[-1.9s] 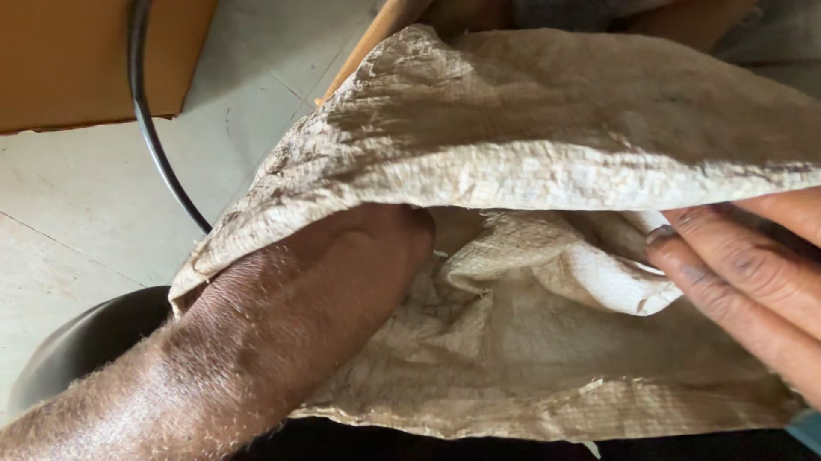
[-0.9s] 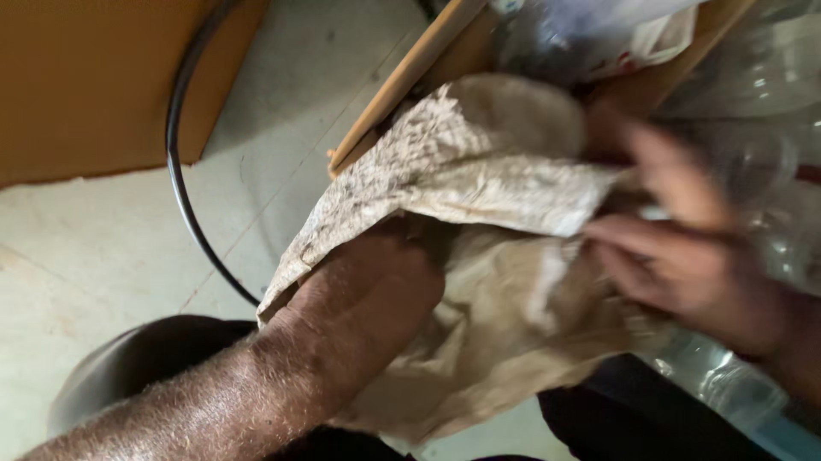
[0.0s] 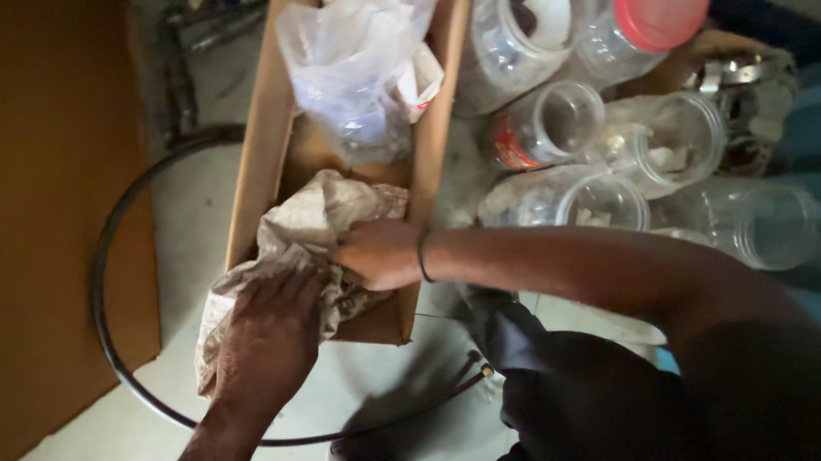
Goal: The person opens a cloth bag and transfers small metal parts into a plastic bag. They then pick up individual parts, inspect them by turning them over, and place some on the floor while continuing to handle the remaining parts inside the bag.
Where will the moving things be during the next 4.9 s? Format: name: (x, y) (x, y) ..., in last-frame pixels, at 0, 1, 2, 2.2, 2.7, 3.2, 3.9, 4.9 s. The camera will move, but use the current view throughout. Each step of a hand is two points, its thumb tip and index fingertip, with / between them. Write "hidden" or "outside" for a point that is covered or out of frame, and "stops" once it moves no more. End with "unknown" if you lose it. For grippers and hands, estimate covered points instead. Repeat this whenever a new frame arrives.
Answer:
beige woven sack: (308, 243) (314, 253) (330, 257) (334, 259) (322, 242) (323, 219) (109, 251) (109, 251)
clear open plastic jar of metal parts: (564, 207) (555, 216) (546, 259) (548, 260) (548, 221) (496, 158) stops
transparent plastic bag of small parts: (353, 77) (353, 77) (353, 77) (353, 77) (353, 77) (329, 99) (221, 235) (221, 235)
white printed bag of metal nuts: (417, 83) (417, 83) (417, 83) (417, 83) (417, 83) (417, 83) (417, 83) (259, 59)
left hand: (315, 307)/(320, 274) (317, 289)/(323, 268) (334, 292)/(338, 276) (337, 292)/(342, 274) (325, 279)/(327, 258) (330, 255)/(329, 235) (278, 263)/(289, 242) (287, 137)/(250, 114)
right hand: (353, 277)/(337, 261) (603, 191)/(614, 169) (572, 259)/(569, 238) (563, 254)/(562, 234) (594, 195)/(605, 168) (357, 107)/(377, 90) (266, 71)/(281, 55) (314, 196)/(288, 189)

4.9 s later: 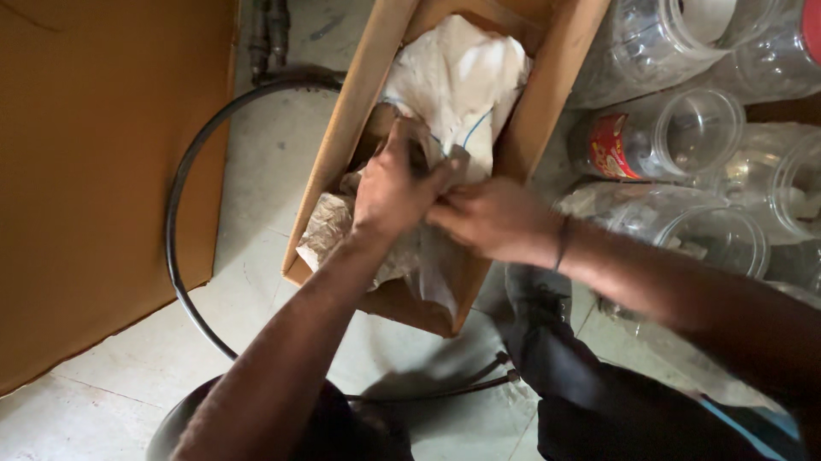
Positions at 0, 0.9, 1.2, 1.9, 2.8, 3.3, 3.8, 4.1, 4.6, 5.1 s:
white printed bag of metal nuts: (455, 90) (465, 82) (489, 99) (587, 233) (458, 419) (423, 370) (418, 362) (421, 361) (415, 383) (442, 365)
left hand: (449, 161)/(419, 130) (394, 100)/(379, 92) (397, 117)/(387, 115) (449, 181)/(452, 193) outside outside (377, 448)/(358, 454) outside outside (373, 421)/(373, 399)

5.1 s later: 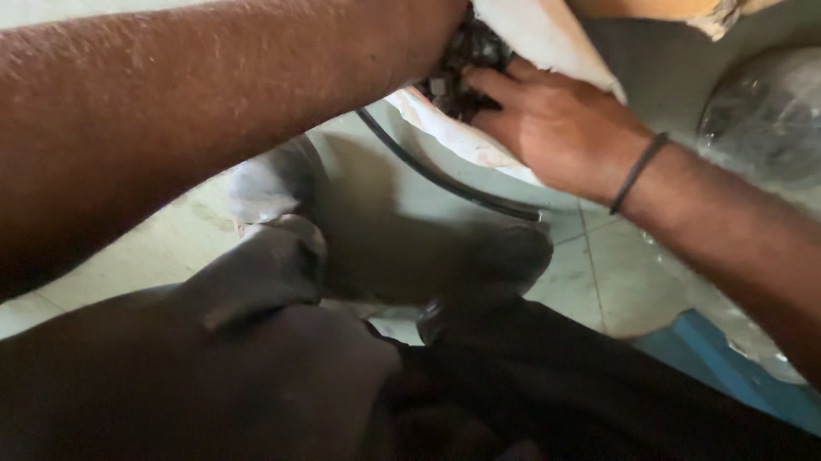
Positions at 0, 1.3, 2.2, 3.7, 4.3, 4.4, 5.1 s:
white printed bag of metal nuts: (488, 77) (486, 67) (497, 70) (512, 76) (523, 105) (523, 103) (597, 104)
left hand: (414, 57)/(430, 30) (447, 205)/(455, 196) (413, 158)/(427, 144) (427, 131)/(436, 114) (428, 101)/(461, 63) (433, 108)/(461, 65) (482, 199)/(475, 183)
right hand: (504, 130)/(473, 119) (494, 65)/(495, 54) (567, 169)/(564, 151) (512, 118)/(494, 99) (501, 47)/(495, 62) (494, 47)/(490, 46) (647, 245)/(633, 217)

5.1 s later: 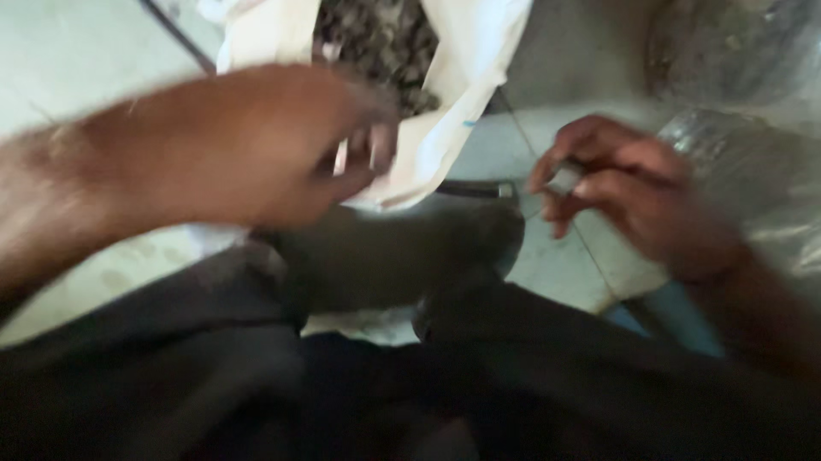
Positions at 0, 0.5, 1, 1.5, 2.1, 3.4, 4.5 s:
threaded metal connector: hidden hidden (474, 191) (468, 151) (479, 161) (477, 184) hidden
grey hex nut: (564, 177) (555, 171) (544, 166) (532, 160) (511, 164) (504, 191) hidden
left hand: (381, 186)/(378, 171) (397, 338)/(404, 321) (480, 220)/(468, 182) (457, 163)/(447, 148) (464, 163)/(462, 152) (470, 203)/(467, 175) (359, 46)/(376, 21)
right hand: (576, 185)/(552, 161) (484, 143)/(500, 124) (485, 203)/(498, 175) (517, 191)/(505, 152) (498, 174)/(514, 140) (517, 182)/(514, 138) (504, 111)/(515, 72)

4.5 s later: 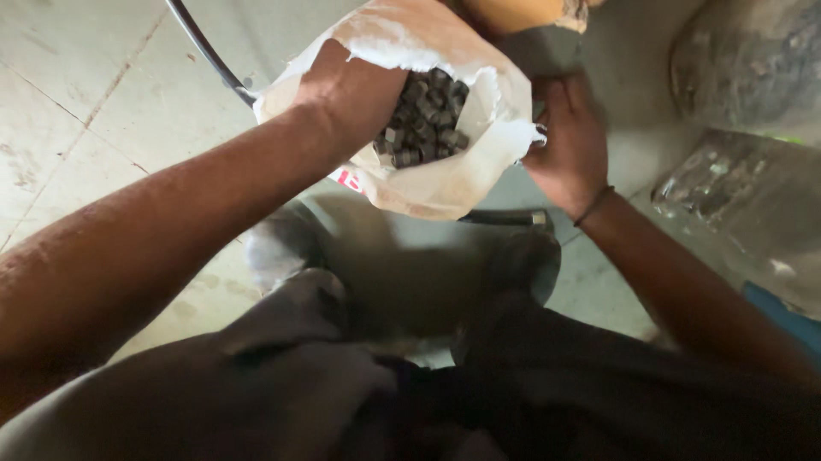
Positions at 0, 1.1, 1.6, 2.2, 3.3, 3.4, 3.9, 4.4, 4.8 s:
white printed bag of metal nuts: (417, 115) (417, 115) (417, 115) (417, 115) (417, 115) (417, 115) (417, 115) (405, 102) (413, 96)
threaded metal connector: hidden (584, 118) (554, 169) (542, 163) (536, 161) (535, 161) (481, 182) (457, 163) (438, 148)
grey hex nut: hidden (441, 93) (494, 154) (505, 154) (521, 165) (522, 165) (461, 188) hidden hidden
left hand: (387, 83)/(401, 61) (431, 112)/(420, 80) (474, 142)/(493, 144) (493, 171)/(497, 145) (556, 211)/(545, 170) (514, 183)/(502, 144) (455, 160)/(456, 162) (409, 171)/(398, 162) (396, 162)/(408, 147)
right hand: (521, 130)/(529, 95) (583, 141)/(581, 103) (554, 187)/(567, 150) (529, 187)/(556, 134) (557, 148)/(537, 185) (554, 151)/(534, 178) (498, 177)/(495, 174) (444, 103)/(427, 80) (449, 72)/(439, 59)

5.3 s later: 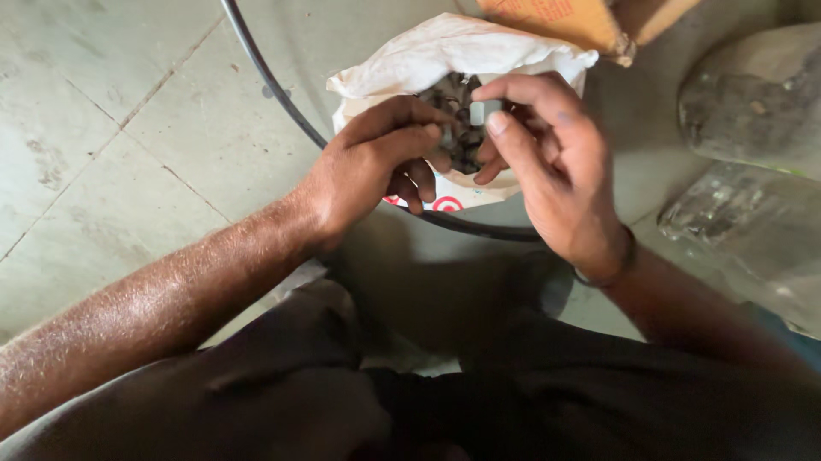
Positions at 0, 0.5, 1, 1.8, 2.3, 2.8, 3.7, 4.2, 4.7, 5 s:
white printed bag of metal nuts: (455, 96) (455, 96) (455, 96) (455, 96) (455, 96) (446, 108) (445, 120) (453, 107) stops
threaded metal connector: hidden hidden hidden hidden (544, 179) (544, 179) (534, 207) (581, 162) (555, 157) (531, 168)
grey hex nut: hidden hidden hidden hidden hidden (554, 184) (553, 215) (607, 164) (580, 161) (559, 167)
threaded metal connector: (445, 136) (459, 157) (473, 160) (473, 162) (571, 129) (593, 150) (594, 134) hidden hidden hidden
grey hex nut: hidden hidden (450, 158) (544, 138) (600, 126) (605, 164) (605, 140) hidden hidden hidden
grey hex nut: (485, 113) (485, 158) (496, 165) (496, 166) (547, 134) (579, 137) (585, 128) hidden hidden hidden
grey hex nut: hidden hidden hidden hidden hidden hidden hidden (477, 117) (491, 134) (484, 163)
left hand: (426, 134)/(445, 129) (446, 134)/(458, 141) (472, 175)/(476, 137) (469, 166)/(468, 153) (492, 181)/(500, 98) (414, 227)/(425, 202) (443, 126)/(468, 91) (468, 123)/(464, 109) (484, 150)/(479, 142) (485, 190)/(488, 142)
right hand: (493, 128)/(484, 102) (477, 169)/(498, 121) (514, 141)/(501, 174) (522, 137)/(515, 102) (597, 128)/(592, 86) (585, 155)/(599, 133) (548, 198)/(527, 195) (586, 185)/(573, 145) (544, 173)/(562, 124) (532, 177)/(542, 134)

